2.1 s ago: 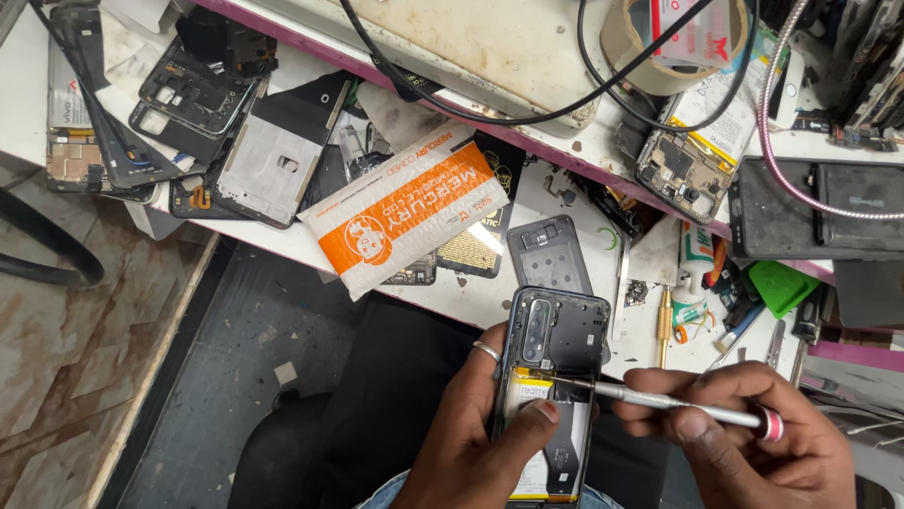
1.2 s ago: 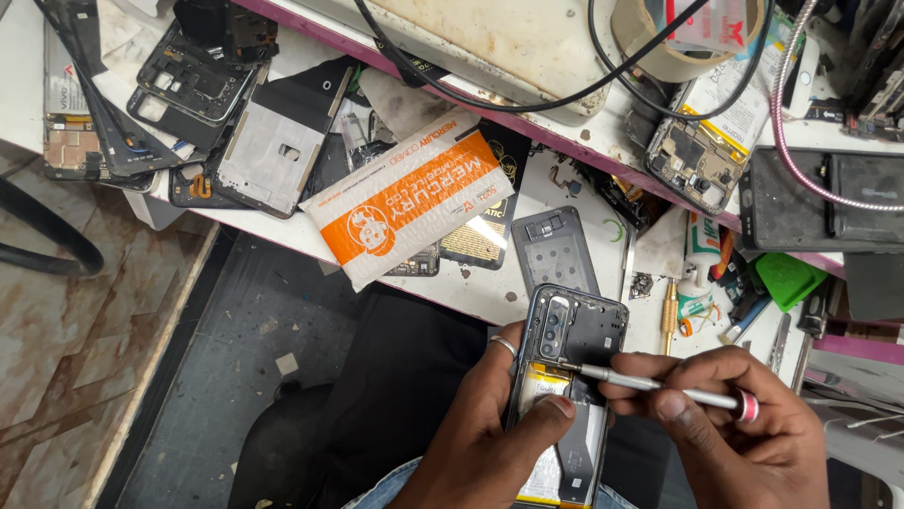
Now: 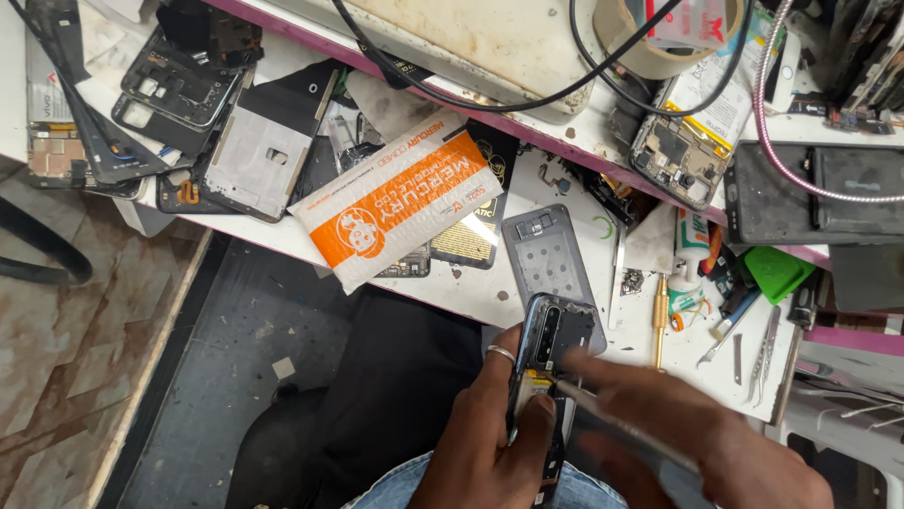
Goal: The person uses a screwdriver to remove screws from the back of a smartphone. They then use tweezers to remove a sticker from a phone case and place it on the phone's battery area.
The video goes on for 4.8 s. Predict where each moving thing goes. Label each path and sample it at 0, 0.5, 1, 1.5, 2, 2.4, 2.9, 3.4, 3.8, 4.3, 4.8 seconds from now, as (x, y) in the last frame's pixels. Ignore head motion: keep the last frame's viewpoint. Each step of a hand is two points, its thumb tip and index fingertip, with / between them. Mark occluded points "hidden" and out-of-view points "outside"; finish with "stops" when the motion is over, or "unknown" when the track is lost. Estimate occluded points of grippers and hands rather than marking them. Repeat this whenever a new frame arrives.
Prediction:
opened smartphone with exposed battery: (545, 403) (547, 411) (549, 415) (539, 411) (511, 394) (510, 389) (537, 385) (539, 388) (539, 388) (545, 403) (533, 403)
silver screwdriver with pink cap: (629, 427) (648, 411) (650, 425) (637, 412) (633, 284) (631, 296) (648, 377) (623, 385) (625, 386) (626, 423) (674, 427)
left hand: (546, 396)/(536, 332) (547, 409)/(541, 336) (547, 420)/(558, 345) (538, 408)/(542, 333) (512, 387)/(506, 323) (514, 375)/(503, 314) (536, 378)/(530, 310) (542, 372)/(534, 315) (540, 382)/(536, 319) (514, 336)/(545, 334) (498, 333)/(538, 339)
right hand: (594, 445)/(617, 409) (602, 395)/(647, 370) (596, 423)/(624, 409) (598, 408)/(618, 408) (613, 280)/(600, 271) (636, 310)/(618, 297) (663, 396)/(661, 392) (641, 399)/(641, 384) (640, 404)/(640, 385) (638, 427)/(641, 405) (686, 447)/(657, 397)

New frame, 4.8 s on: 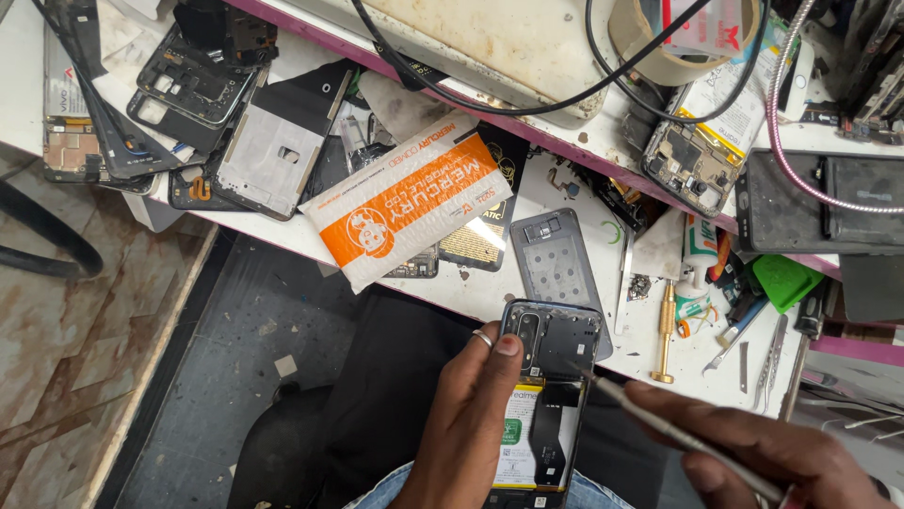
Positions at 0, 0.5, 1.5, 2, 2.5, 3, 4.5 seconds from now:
opened smartphone with exposed battery: (540, 407) (542, 409) (569, 418) (568, 417) (566, 416) (567, 417) (553, 416)
silver screwdriver with pink cap: (678, 436) (749, 412) (657, 430) (656, 429) (656, 430) (655, 431) (665, 416)
left hand: (507, 336)/(545, 343) (506, 344)/(538, 356) (540, 383)/(543, 356) (530, 380)/(527, 350) (542, 362)/(568, 362) (548, 363)/(568, 372) (553, 393)/(551, 355)
right hand: (690, 456)/(662, 405) (848, 397)/(842, 368) (664, 439)/(659, 440) (662, 439)/(655, 436) (675, 425)/(663, 434) (669, 433)/(658, 432) (635, 388)/(706, 392)

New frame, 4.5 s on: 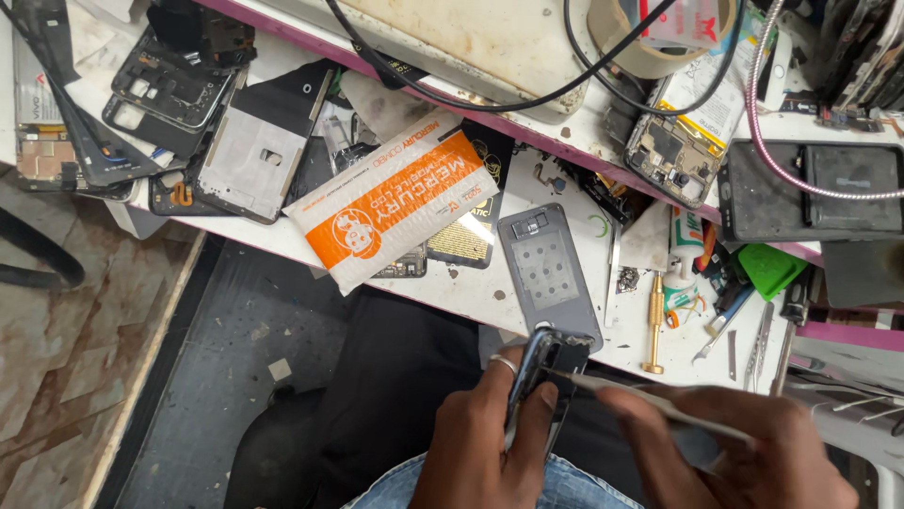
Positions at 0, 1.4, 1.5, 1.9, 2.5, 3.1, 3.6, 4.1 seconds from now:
opened smartphone with exposed battery: (545, 410) (515, 426) (502, 417) (495, 394) (513, 405) (521, 427) (519, 447) (320, 390)
silver screwdriver with pink cap: (657, 407) (773, 461) (723, 405) (593, 463) (627, 449) (662, 428) (605, 407) (491, 254)
left hand: (545, 387)/(542, 349) (506, 376)/(515, 361) (476, 356)/(496, 345) (406, 338)/(466, 308) (390, 367)/(453, 354) (338, 365)/(439, 382) (484, 468)/(496, 446) (309, 382)/(320, 357)
right hand: (627, 379)/(697, 382) (776, 387)/(771, 376) (693, 379)/(681, 386) (538, 478)/(542, 457) (575, 460)/(570, 443) (613, 431)/(609, 414) (556, 399)/(546, 399) (449, 228)/(437, 248)

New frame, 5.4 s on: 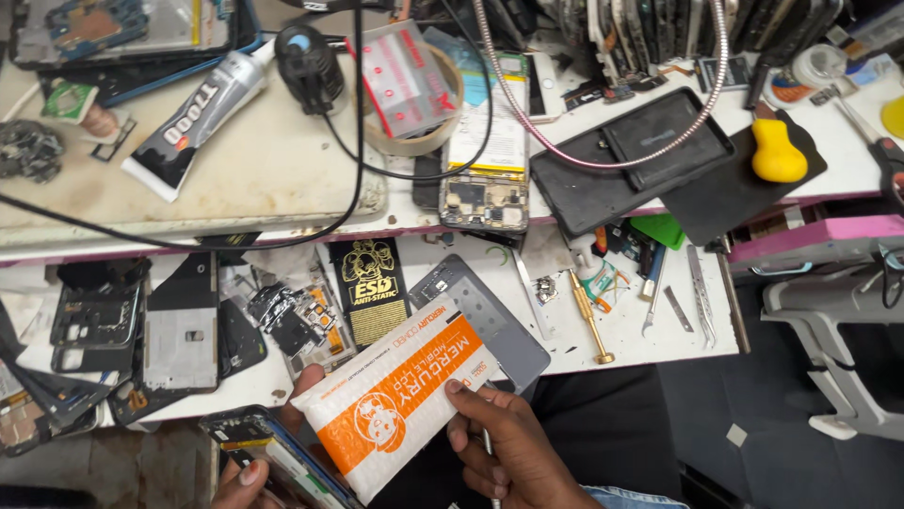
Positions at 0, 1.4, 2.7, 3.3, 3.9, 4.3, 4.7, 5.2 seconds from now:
opened smartphone with exposed battery: (287, 461) (245, 470) (243, 475) outside (312, 506) (315, 477) (334, 460) (343, 471)
silver screwdriver with pink cap: (490, 455) (453, 429) (434, 445) hidden hidden hidden hidden (708, 358)
orange and white Mercury LCD packet: (401, 396) (372, 405) (382, 403) (422, 480) (405, 441) (319, 336) (314, 345) (314, 345)
left hand: (269, 445)/(287, 416) (259, 434)/(278, 409) (234, 453)/(263, 421) outside/(322, 461) (290, 488)/(315, 441) (292, 467)/(304, 431) (319, 456)/(325, 423) (325, 467)/(333, 436)
right hand: (455, 390)/(454, 407) (413, 399)/(399, 434) (391, 420)/(369, 447) (433, 476)/(428, 420) (383, 480)/(376, 431) (335, 397)/(360, 379) (578, 444)/(568, 388) (688, 336)/(696, 308)

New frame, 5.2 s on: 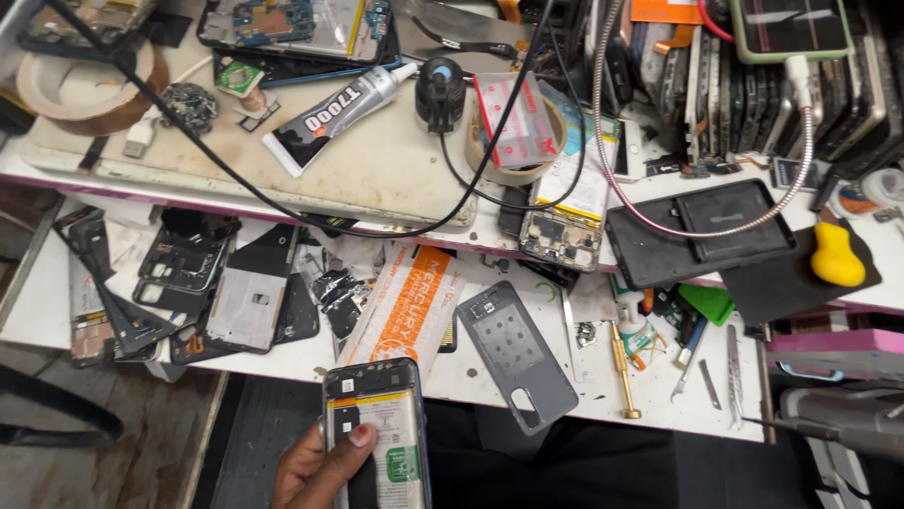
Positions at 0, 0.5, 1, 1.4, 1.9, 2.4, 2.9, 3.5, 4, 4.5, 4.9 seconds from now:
opened smartphone with exposed battery: (379, 445) (392, 451) (439, 456) (451, 452) (470, 455) (480, 432) (510, 465) stops
silver screwdriver with pink cap: (770, 423) (752, 385) (658, 364) (663, 354) (604, 320) (668, 418) (621, 410) (613, 406) stops
left hand: (366, 436)/(375, 411) (383, 427)/(391, 404) (439, 418)/(461, 398) (451, 410)/(469, 391) (471, 420)/(487, 397) (467, 393)/(487, 364) (519, 431)/(531, 402) (522, 434)/(533, 404) (517, 419)/(534, 406) stops
right hand: (755, 397)/(764, 375) (731, 382)/(732, 360) (666, 356)/(689, 353) (642, 352)/(669, 349) (598, 318)/(620, 320) (692, 399)/(707, 404) (640, 399)/(665, 390) (627, 398)/(651, 387) (626, 400)/(650, 386) (627, 398)/(648, 387) (627, 392)/(646, 380)

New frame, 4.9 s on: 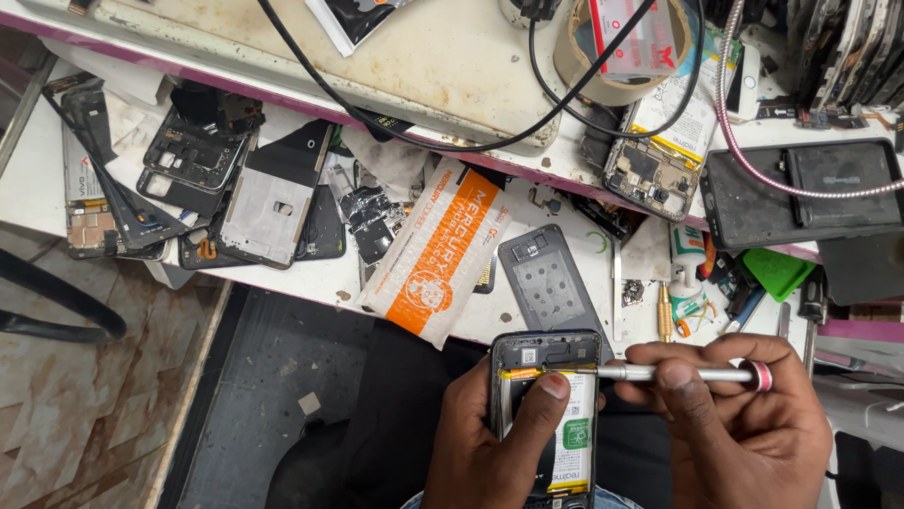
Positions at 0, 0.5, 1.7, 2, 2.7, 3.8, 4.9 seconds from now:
silver screwdriver with pink cap: (660, 373) (658, 372) (663, 374) (662, 374) (691, 388) (693, 432) (653, 398)
left hand: (562, 378)/(578, 365) (564, 380)/(578, 367) (574, 398)/(586, 376) (575, 400)/(590, 378) (569, 391)/(582, 385) (563, 380)/(576, 374) (546, 381)/(556, 379)
right hand: (680, 361)/(704, 350) (682, 359)/(706, 346) (692, 343)/(700, 345) (689, 336)/(692, 343) (697, 357)/(751, 369) (658, 415)/(666, 395) (602, 402)/(653, 362)

